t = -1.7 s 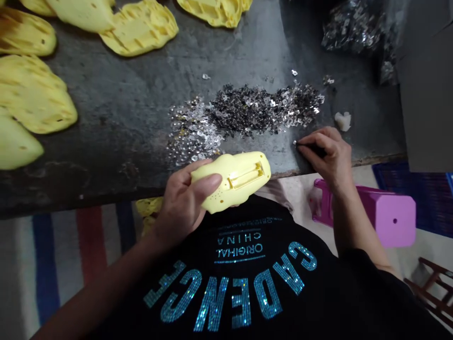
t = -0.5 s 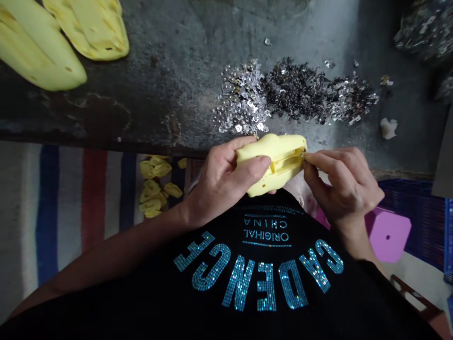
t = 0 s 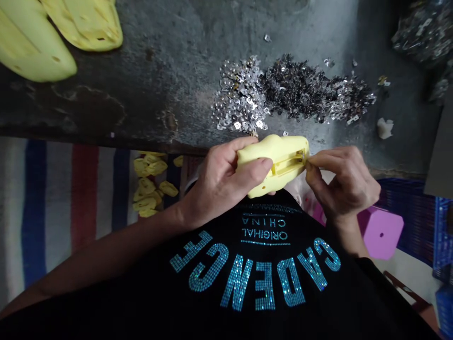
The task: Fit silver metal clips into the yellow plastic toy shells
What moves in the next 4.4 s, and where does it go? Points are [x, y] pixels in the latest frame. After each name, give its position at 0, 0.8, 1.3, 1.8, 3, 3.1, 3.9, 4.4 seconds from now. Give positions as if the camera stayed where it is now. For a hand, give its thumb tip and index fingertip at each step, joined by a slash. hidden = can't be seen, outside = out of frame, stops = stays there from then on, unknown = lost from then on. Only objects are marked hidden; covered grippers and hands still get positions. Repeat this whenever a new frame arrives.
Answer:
yellow plastic toy shell: [275, 164] [289, 184] [298, 205] [301, 213] [260, 170] [256, 170] [238, 135] [268, 152]
silver metal clip: [306, 158] hidden hidden hidden [244, 183] [240, 183] [211, 139] hidden
left hand: [279, 164]/[261, 168] [272, 245]/[284, 173] [268, 271]/[317, 182] [277, 280]/[326, 189] unknown
right hand: [309, 161]/[306, 163] [305, 170]/[310, 149] [314, 183]/[327, 167] [318, 187]/[329, 170] [284, 179]/[284, 164] [279, 186]/[278, 170] [285, 140]/[283, 142] [306, 133]/[300, 130]

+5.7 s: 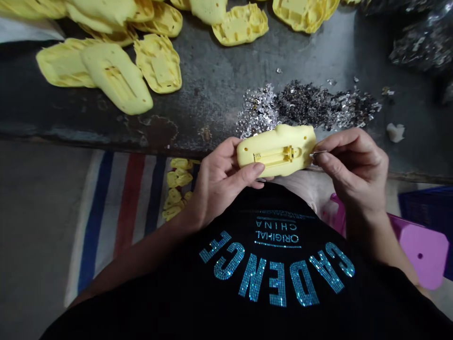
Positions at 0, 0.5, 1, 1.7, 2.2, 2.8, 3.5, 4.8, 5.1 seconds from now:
yellow plastic toy shell: [276, 150] [279, 165] [282, 167] [286, 169] [282, 167] [276, 166] [306, 173] [257, 153] [267, 156]
silver metal clip: [257, 156] [269, 165] hidden hidden hidden hidden hidden hidden hidden
silver metal clip: [314, 155] [303, 160] [303, 161] [304, 163] [297, 160] [294, 155] hidden [267, 145] [277, 148]
left hand: [263, 167]/[259, 154] [277, 172]/[262, 168] [274, 169]/[266, 173] [292, 184]/[271, 178] [288, 176]/[268, 175] [276, 166]/[260, 168] [313, 214]/[295, 194] [253, 195]/[248, 131] [262, 188]/[261, 133]
right hand: [314, 156]/[319, 149] [302, 169]/[314, 154] [303, 171]/[313, 153] [300, 176]/[317, 159] [295, 168]/[311, 154] [304, 169]/[290, 163] [308, 168]/[311, 137] [307, 124]/[307, 127] [318, 140]/[316, 146]

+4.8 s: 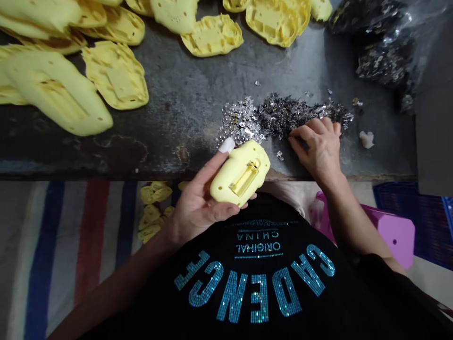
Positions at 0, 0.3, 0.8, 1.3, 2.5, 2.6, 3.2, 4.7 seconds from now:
yellow plastic toy shell: [241, 174] [251, 175] [259, 172] [262, 177] [267, 180] [271, 180] [313, 199] hidden
silver metal clip: [251, 164] [261, 167] [269, 162] hidden hidden hidden hidden hidden
silver metal clip: hidden hidden [297, 156] [283, 175] [281, 180] hidden hidden hidden
left hand: [240, 218]/[229, 152] [249, 210]/[244, 153] [250, 202]/[248, 152] [268, 209]/[260, 151] [277, 221]/[265, 156] [281, 226]/[272, 159] [307, 253]/[319, 185] [150, 164]/[161, 151]
right hand: [289, 136]/[289, 137] [300, 151]/[299, 156] [296, 157]/[299, 156] [287, 177]/[283, 178] [283, 181]/[283, 160] [280, 186]/[280, 152] [311, 202]/[322, 158] unknown

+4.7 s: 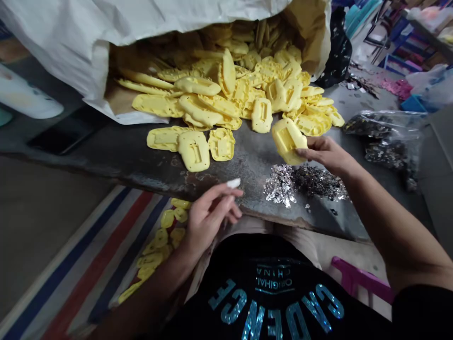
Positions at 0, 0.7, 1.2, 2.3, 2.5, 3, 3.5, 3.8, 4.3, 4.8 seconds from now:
yellow plastic toy shell: hidden [317, 217] [292, 219] [311, 230] [311, 232] [310, 232] [313, 233] [313, 235] [337, 252] [347, 268]
silver metal clip: hidden hidden [328, 210] [326, 218] [323, 218] [322, 220] [324, 221] [324, 224] hidden hidden
left hand: [233, 197]/[236, 189] [304, 224]/[293, 220] [288, 214]/[280, 208] [309, 225]/[301, 224] [309, 227]/[302, 226] [310, 228]/[302, 225] [309, 226]/[302, 225] [307, 230]/[302, 227] [331, 307]/[324, 243] [337, 330]/[347, 244]

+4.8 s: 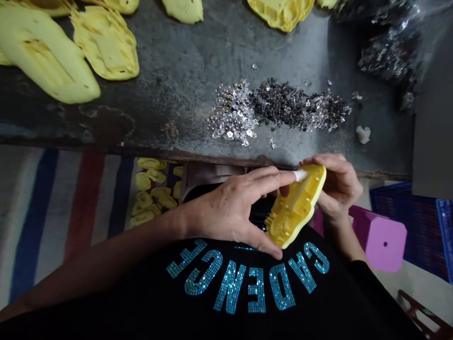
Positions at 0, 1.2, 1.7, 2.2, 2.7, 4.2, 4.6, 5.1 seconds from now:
yellow plastic toy shell: [297, 205] [218, 167] [230, 164] [245, 173] [250, 179] [251, 178] [252, 179] [259, 174]
silver metal clip: hidden [203, 188] [220, 186] [237, 184] [242, 186] hidden hidden hidden
silver metal clip: hidden hidden hidden [262, 161] [260, 165] [264, 162] [265, 164] [270, 169]
left hand: [282, 260]/[308, 178] [214, 155]/[220, 152] [229, 154]/[225, 152] [253, 163]/[256, 163] [259, 159]/[255, 158] [259, 159]/[250, 160] [261, 162]/[250, 161] [256, 184]/[259, 164]
right hand: [305, 185]/[318, 162] [285, 145]/[283, 147] [273, 137]/[272, 142] [263, 165]/[268, 160] [259, 182]/[267, 159] [280, 169]/[262, 166] [280, 175]/[268, 165] [272, 175]/[270, 144]

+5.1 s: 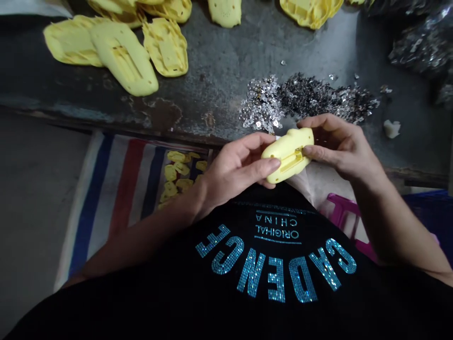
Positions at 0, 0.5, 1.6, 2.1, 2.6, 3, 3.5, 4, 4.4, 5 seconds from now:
yellow plastic toy shell: [288, 155] [297, 156] [272, 167] [254, 149] [267, 146] [274, 148] [285, 147] stops
silver metal clip: [299, 150] hidden hidden [262, 143] [277, 140] [285, 141] [295, 143] hidden hidden hidden
silver metal clip: hidden hidden hidden hidden [320, 145] [316, 137] [304, 150] [300, 149] [301, 143] [304, 147]
left hand: [288, 160]/[288, 146] [299, 185]/[300, 155] [265, 186]/[273, 142] [245, 145]/[248, 130] [259, 142]/[261, 127] [273, 144]/[268, 128] [288, 143]/[287, 125] [291, 143]/[290, 123] [289, 140]/[287, 122] [292, 149]/[288, 125]
right hand: [300, 157]/[298, 129] [296, 161]/[297, 131] [290, 166]/[292, 131] [299, 125]/[300, 127] [322, 148]/[322, 150] [321, 138]/[318, 139] [308, 155]/[306, 153] [304, 154]/[298, 155] [315, 149]/[305, 147] [308, 149]/[306, 147]

